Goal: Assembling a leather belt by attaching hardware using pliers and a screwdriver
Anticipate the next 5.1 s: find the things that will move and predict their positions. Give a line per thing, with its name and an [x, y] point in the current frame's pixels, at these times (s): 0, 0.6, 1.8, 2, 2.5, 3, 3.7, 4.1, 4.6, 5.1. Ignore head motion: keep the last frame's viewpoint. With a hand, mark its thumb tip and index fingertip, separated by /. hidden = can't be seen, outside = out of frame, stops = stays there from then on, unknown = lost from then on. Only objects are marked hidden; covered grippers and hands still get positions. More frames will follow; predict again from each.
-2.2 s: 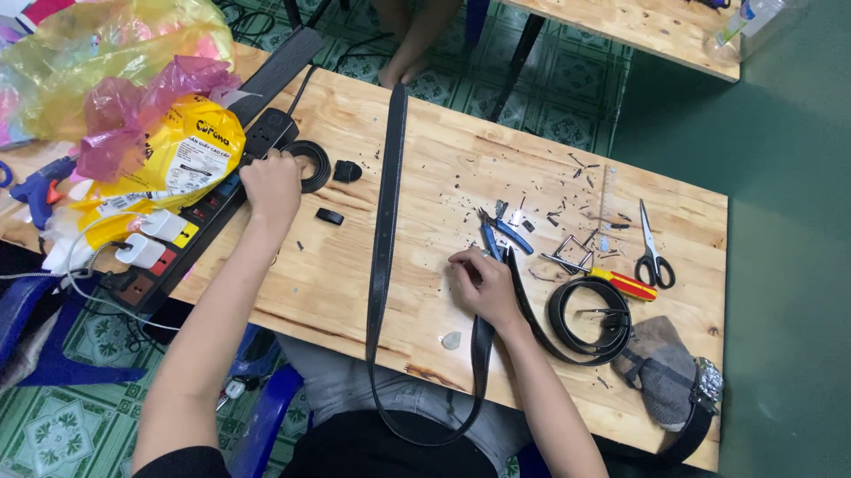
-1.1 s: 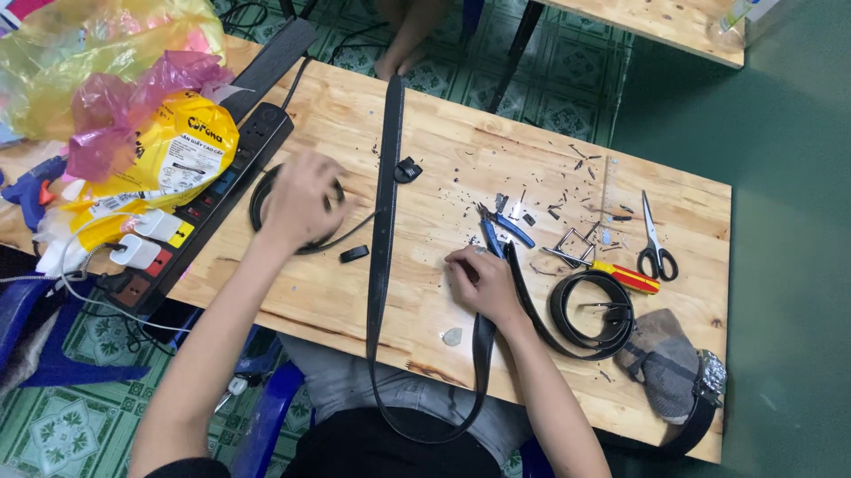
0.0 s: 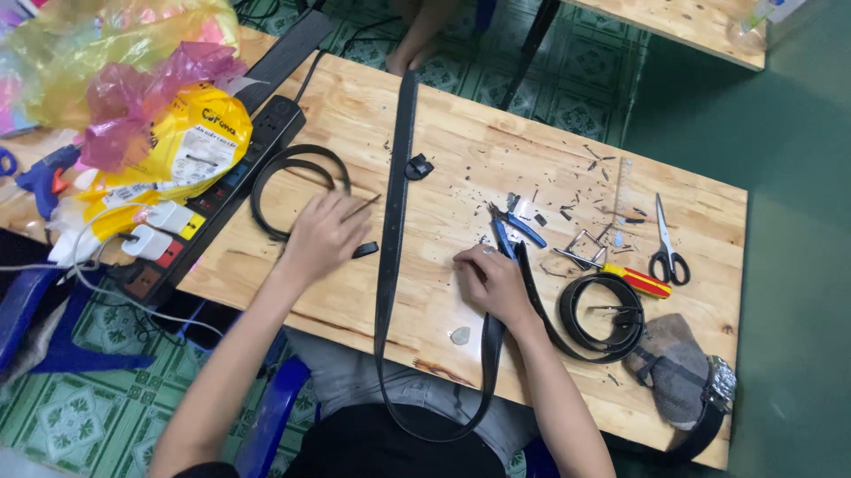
long black leather belt strap: [380, 339] [403, 320] [378, 336] stops
small black belt keeper loop: [364, 250] [418, 195] [481, 234] [481, 241] [488, 239] [490, 226] [493, 230] stops
left hand: [369, 226]/[371, 213] [416, 195]/[424, 185] [484, 231]/[494, 219] [483, 243]/[492, 223] [491, 260]/[496, 225] [488, 236]/[491, 206] [489, 240]/[492, 217] [493, 243]/[496, 219] [495, 238]/[496, 226] [494, 237]/[496, 226]
right hand: [463, 261]/[455, 262] [527, 471]/outside [487, 248]/[493, 224] [482, 248]/[485, 229] [488, 243]/[494, 234] [501, 239]/[507, 219] [501, 240]/[505, 232] [499, 237]/[503, 226] stops

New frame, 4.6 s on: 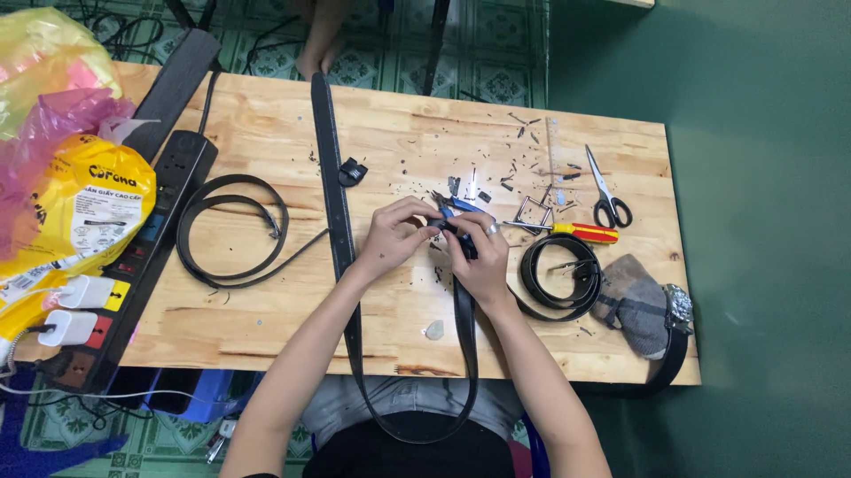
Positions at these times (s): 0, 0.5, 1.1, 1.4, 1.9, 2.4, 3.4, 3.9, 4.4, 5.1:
left hand: [444, 226]/[442, 213] [443, 225]/[442, 214] [444, 227]/[442, 215] [442, 226]/[441, 216] [444, 227]/[442, 216] [444, 230]/[443, 219] [444, 227]/[442, 216] [443, 226]/[442, 215] [444, 228]/[442, 230] [436, 227]/[440, 233]
right hand: [447, 227]/[448, 219] [449, 227]/[445, 218] [450, 227]/[446, 221] [448, 229]/[447, 219] [450, 228]/[447, 222] [451, 228]/[447, 220] [446, 229]/[448, 218] [447, 230]/[449, 219] [453, 230]/[448, 234] [451, 225]/[448, 237]

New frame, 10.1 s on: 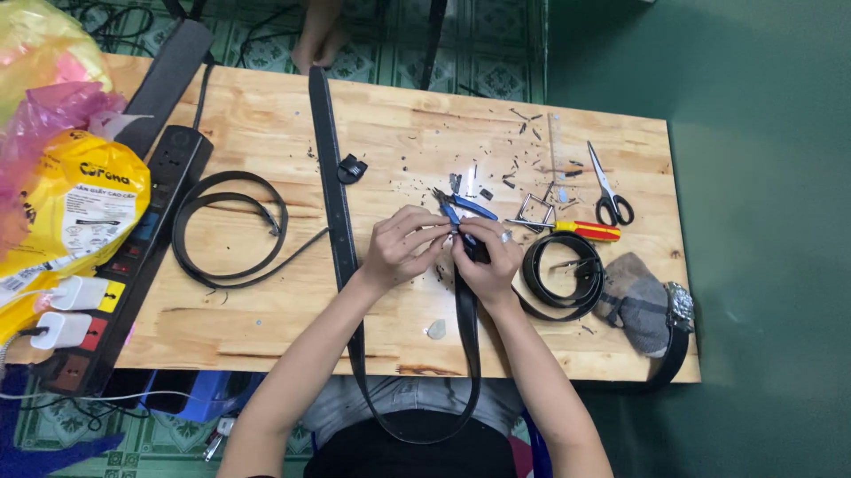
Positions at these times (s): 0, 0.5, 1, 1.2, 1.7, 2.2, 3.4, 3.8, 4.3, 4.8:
right hand: [456, 229]/[459, 227] [458, 224]/[459, 216] [454, 226]/[455, 215] [450, 228]/[451, 217] [455, 225]/[451, 220] [454, 225]/[451, 224] [452, 226]/[450, 230] [452, 225]/[448, 231] [450, 230]/[449, 238] [450, 230]/[449, 241]

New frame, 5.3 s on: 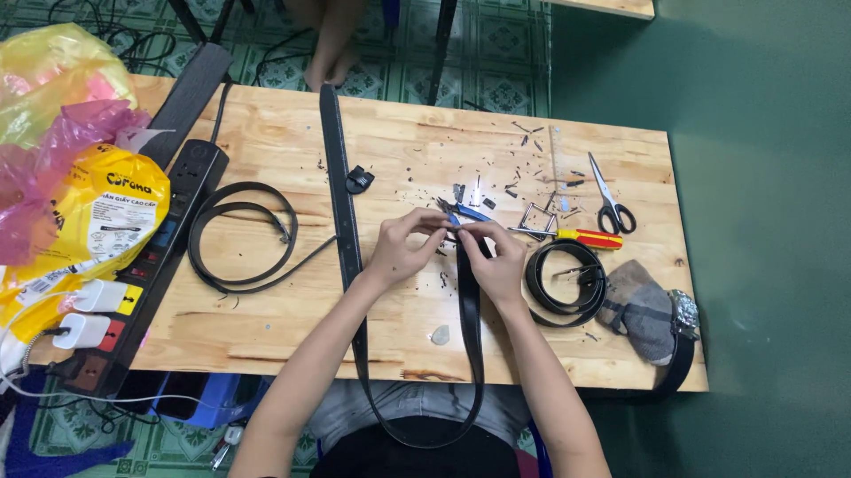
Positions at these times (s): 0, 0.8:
right hand: [462, 229]/[462, 226] [449, 242]/[452, 231]

